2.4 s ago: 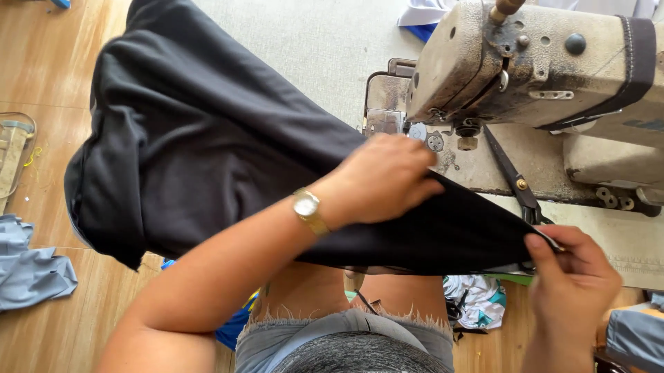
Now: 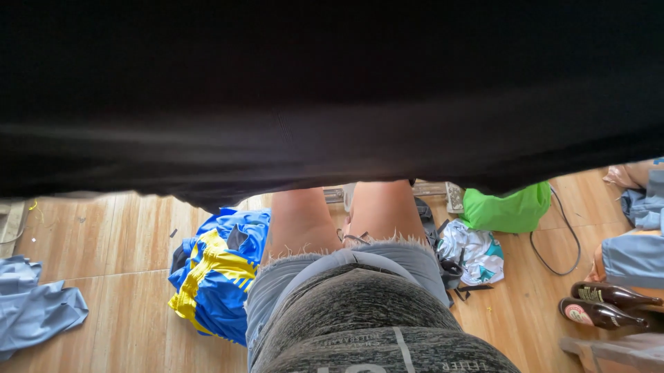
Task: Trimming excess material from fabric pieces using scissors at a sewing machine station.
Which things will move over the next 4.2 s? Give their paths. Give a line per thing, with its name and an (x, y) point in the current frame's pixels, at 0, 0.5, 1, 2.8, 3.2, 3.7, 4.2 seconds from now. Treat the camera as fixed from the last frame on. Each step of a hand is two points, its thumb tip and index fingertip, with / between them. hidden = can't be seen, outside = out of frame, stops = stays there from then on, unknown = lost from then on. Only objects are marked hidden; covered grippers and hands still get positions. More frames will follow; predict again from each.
black fabric garment with pale gray inner side: hidden (343, 203) (304, 176) (445, 223) (325, 165) (329, 146) (337, 133)

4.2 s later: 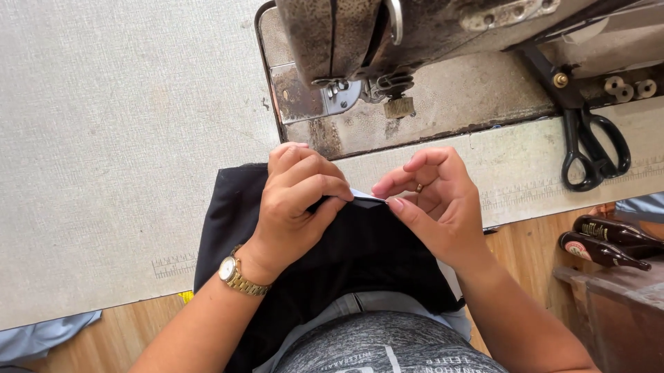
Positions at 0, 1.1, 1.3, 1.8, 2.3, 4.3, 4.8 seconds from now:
black fabric garment with pale gray inner side: (327, 259) (324, 258) (323, 257) (321, 245) (322, 244) (324, 240) (325, 240)
left hand: (351, 189)/(348, 198) (355, 189)/(349, 193) (355, 190)/(348, 194) (269, 148)/(278, 121) (339, 195)/(348, 148) (332, 173)/(344, 140) (331, 172)/(344, 140)
right hand: (394, 200)/(412, 172) (388, 192)/(408, 165) (373, 207)/(401, 163) (368, 145)/(401, 111) (372, 138)/(383, 114) unknown

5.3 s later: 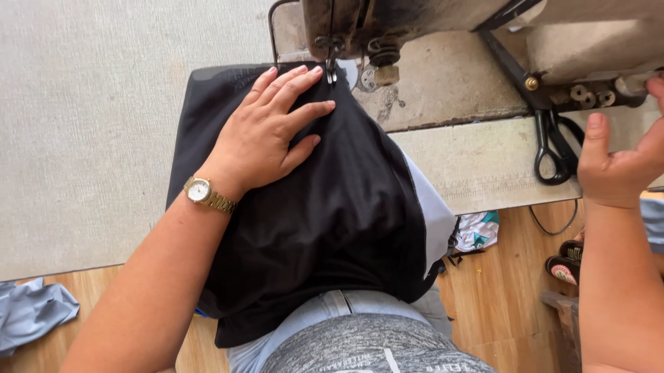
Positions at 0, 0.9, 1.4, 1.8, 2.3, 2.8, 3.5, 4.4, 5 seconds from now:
black fabric garment with pale gray inner side: (309, 202) (308, 199) (308, 202) (312, 203) (300, 201) (283, 202) (296, 213) stops
left hand: (316, 137)/(332, 107) (324, 145)/(334, 107) (323, 146)/(334, 108) (297, 167)/(296, 132) (192, 273)/(193, 250) (203, 166)/(173, 119) (378, 257)/(384, 255) (434, 284)/(441, 287) (423, 299)/(433, 306)

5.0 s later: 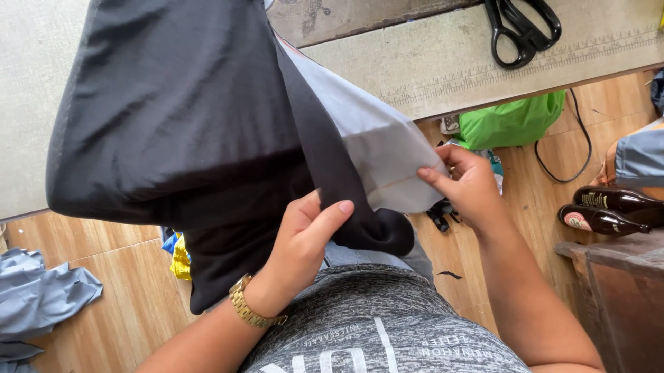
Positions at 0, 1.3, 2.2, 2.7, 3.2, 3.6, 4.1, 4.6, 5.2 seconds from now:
black fabric garment with pale gray inner side: (223, 135) (253, 156) (246, 158) (230, 155) (227, 137) (233, 140) (237, 140) (241, 142) (251, 136)
left hand: (350, 202)/(363, 209) (437, 258)/(436, 256) (456, 282)/(436, 258) (442, 250)/(427, 235) (421, 265)/(403, 253) (414, 267)/(398, 265) (423, 271)/(407, 272) (427, 270)/(411, 268) (437, 268)/(420, 267)
right hand: (420, 171)/(428, 153) (454, 268)/(492, 243) (469, 259)/(515, 243) (498, 251)/(512, 231) (402, 178)/(406, 148) (399, 149)/(399, 141) (458, 185)/(450, 185) (436, 184)/(435, 167) (459, 232)/(469, 225)

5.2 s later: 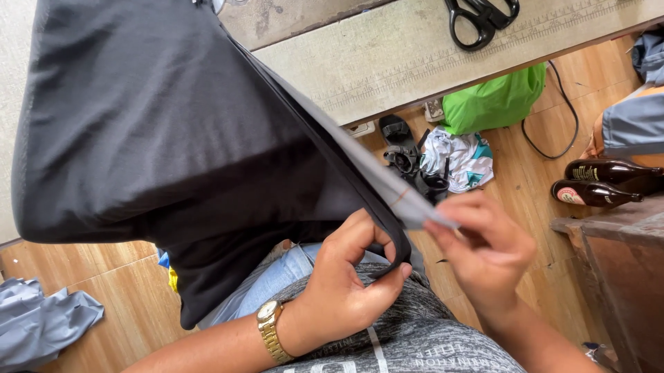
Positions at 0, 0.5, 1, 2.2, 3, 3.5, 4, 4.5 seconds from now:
black fabric garment with pale gray inner side: (197, 150) (194, 155) (166, 158) (70, 160) (220, 133) (211, 138) (151, 160) (190, 143)
left hand: (403, 266)/(384, 266) (405, 278)/(405, 261) (402, 272)/(388, 269) (192, 110)/(184, 85) (259, 86)/(188, 39) (245, 84)/(178, 23) (231, 91)/(183, 18) (227, 89)/(171, 14)
right hand: (428, 225)/(437, 217) (417, 275)/(417, 261) (422, 264)/(400, 264) outside (421, 83)/(414, 93) (433, 82)/(394, 109) (213, 13)/(162, 56) (392, 134)/(345, 168)

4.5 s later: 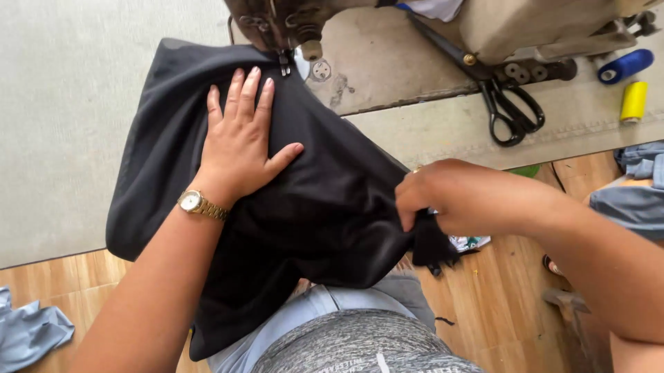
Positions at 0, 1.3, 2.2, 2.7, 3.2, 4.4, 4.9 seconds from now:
black fabric garment with pale gray inner side: (270, 192) (216, 173) (199, 139) (185, 138) (160, 160) (158, 129) (113, 150)
left hand: (301, 146)/(269, 82) (220, 148)/(160, 99) (308, 164)/(268, 92) (277, 129)/(253, 52) (145, 155)/(52, 139) (279, 133)/(254, 60) (263, 128)/(241, 71)
right hand: (454, 213)/(409, 235) (355, 190)/(320, 223) (377, 225)/(377, 235) (322, 209)/(316, 218) (313, 143)/(267, 157) (322, 168)/(306, 176) (332, 157)/(280, 156)

